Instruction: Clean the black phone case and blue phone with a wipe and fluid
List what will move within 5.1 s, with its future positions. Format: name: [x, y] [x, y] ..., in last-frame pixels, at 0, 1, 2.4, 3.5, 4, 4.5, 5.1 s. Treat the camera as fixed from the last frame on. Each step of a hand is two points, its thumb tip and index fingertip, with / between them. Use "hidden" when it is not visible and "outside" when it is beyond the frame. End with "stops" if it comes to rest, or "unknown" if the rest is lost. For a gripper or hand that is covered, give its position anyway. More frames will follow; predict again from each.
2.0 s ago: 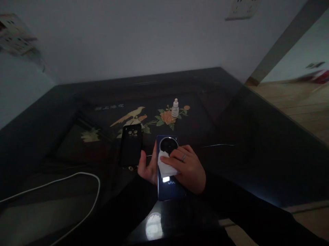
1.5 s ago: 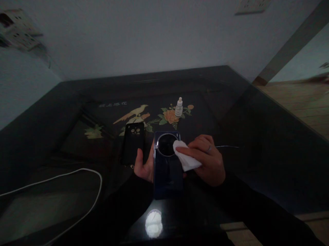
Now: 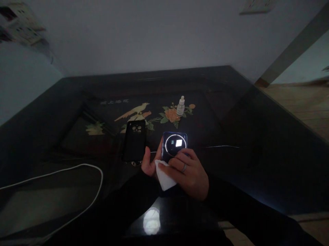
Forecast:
blue smartphone: [174, 162] hidden [168, 166] [170, 167] [173, 172] stops
white folded wipe: [166, 175] [163, 197] [177, 176] [198, 143] [197, 135] [194, 133] [187, 143]
right hand: [165, 171]/[159, 167] [161, 190]/[155, 189] [177, 171]/[171, 168] [191, 144]/[187, 141] [193, 135]/[192, 139] [188, 141]/[190, 129] [189, 147]/[181, 141]

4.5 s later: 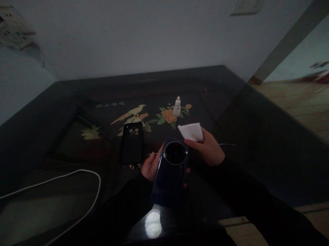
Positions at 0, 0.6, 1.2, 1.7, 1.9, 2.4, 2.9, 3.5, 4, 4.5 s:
white folded wipe: [191, 133] [184, 143] [181, 146] [190, 131] [192, 129] [194, 130] [194, 132] [185, 143] [185, 150] [178, 162]
right hand: [185, 141]/[186, 129] [187, 146]/[178, 141] [188, 152]/[176, 141] [194, 135]/[191, 127] [197, 131]/[194, 128] [195, 134]/[193, 124] [201, 128]/[193, 126] [187, 154]/[176, 143] [184, 167]/[174, 154] [181, 181]/[169, 166]

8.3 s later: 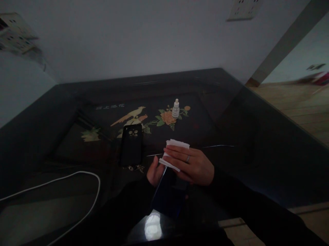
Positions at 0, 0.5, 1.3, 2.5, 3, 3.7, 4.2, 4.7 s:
blue smartphone: [171, 183] [163, 166] [173, 176] hidden [169, 168] [157, 160] [159, 163] [157, 167]
white folded wipe: [175, 154] [183, 144] [177, 148] [175, 151] [163, 194] [187, 140] [189, 133] [185, 133]
left hand: [160, 152]/[169, 147] [143, 149]/[157, 141] [154, 150]/[168, 145] unknown
right hand: [174, 170]/[164, 159] [180, 157]/[171, 147] [175, 161]/[166, 151] [173, 167]/[162, 155] [167, 208]/[154, 196] [186, 152]/[176, 143] [186, 139]/[179, 131] [191, 140]/[182, 138]

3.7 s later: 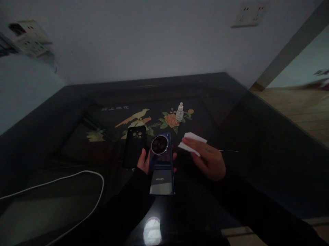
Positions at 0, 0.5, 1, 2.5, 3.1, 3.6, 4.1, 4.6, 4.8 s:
blue smartphone: [162, 163] [164, 166] [163, 170] [173, 150] [180, 148] [182, 148] [182, 146] [173, 152] [171, 153]
white folded wipe: [192, 143] [193, 136] [189, 136] stops
black phone case: [135, 147] [135, 147] [135, 147] [135, 147] [138, 148] [136, 148] [161, 148] [158, 152] [158, 154]
left hand: [146, 148]/[160, 143] [151, 150]/[168, 145] [152, 152]/[170, 149] [151, 143]/[139, 126] [134, 140]/[133, 131] [128, 141]/[129, 137] [159, 145]/[155, 138] [162, 148]/[155, 138] [160, 149]/[155, 138]
right hand: [193, 156]/[182, 146] [192, 142]/[185, 134] [196, 144]/[187, 142] [185, 148]/[181, 137] [190, 144]/[185, 135] [193, 143]/[188, 134] [193, 144]/[189, 132] [183, 150]/[180, 136] [180, 152]/[178, 137]

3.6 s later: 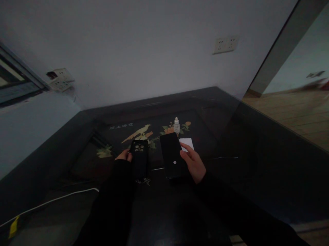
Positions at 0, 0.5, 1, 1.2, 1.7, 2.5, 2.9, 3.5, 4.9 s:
blue smartphone: [173, 156] [172, 154] [167, 159] [167, 160] [165, 162] [157, 158] [157, 158] [161, 161] [161, 160]
black phone case: [139, 159] [158, 158] [155, 161] [155, 162] [162, 164] [155, 159] [155, 159] [161, 162] [161, 160]
left hand: [132, 153]/[132, 151] [156, 155]/[154, 149] [157, 157]/[153, 149] [156, 157]/[153, 149] [160, 162]/[154, 150] [153, 159]/[148, 147] [153, 158]/[148, 146] [157, 161]/[151, 147] [157, 159]/[150, 148]
right hand: [180, 150]/[178, 144] [180, 151]/[178, 142] [173, 157]/[171, 146] [171, 159]/[170, 147] [170, 161]/[169, 151] [166, 169]/[163, 166] [165, 172]/[168, 169] [170, 159]/[169, 156] [169, 165]/[168, 154]

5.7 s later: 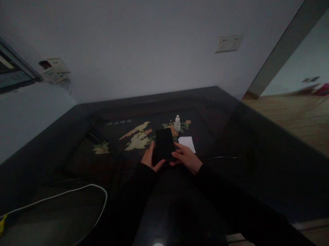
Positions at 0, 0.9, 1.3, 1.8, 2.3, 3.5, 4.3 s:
white folded wipe: [187, 144] [187, 144] [185, 145] [183, 151] [181, 152] [179, 152] [181, 149]
small white fluid bottle: [177, 124] [177, 124] [177, 124] [177, 124] [175, 124] [178, 132] [178, 132]
left hand: [162, 159]/[152, 142] [165, 169]/[159, 149] [165, 169]/[158, 149] [165, 170]/[160, 151] [163, 171]/[158, 152] [163, 170]/[157, 151] [114, 141]/[113, 150]
right hand: [171, 154]/[171, 143] [173, 160]/[171, 150] [185, 147]/[181, 143] [182, 157]/[174, 149] [174, 127]/[176, 122] [181, 156]/[176, 151] [218, 129]/[217, 134]

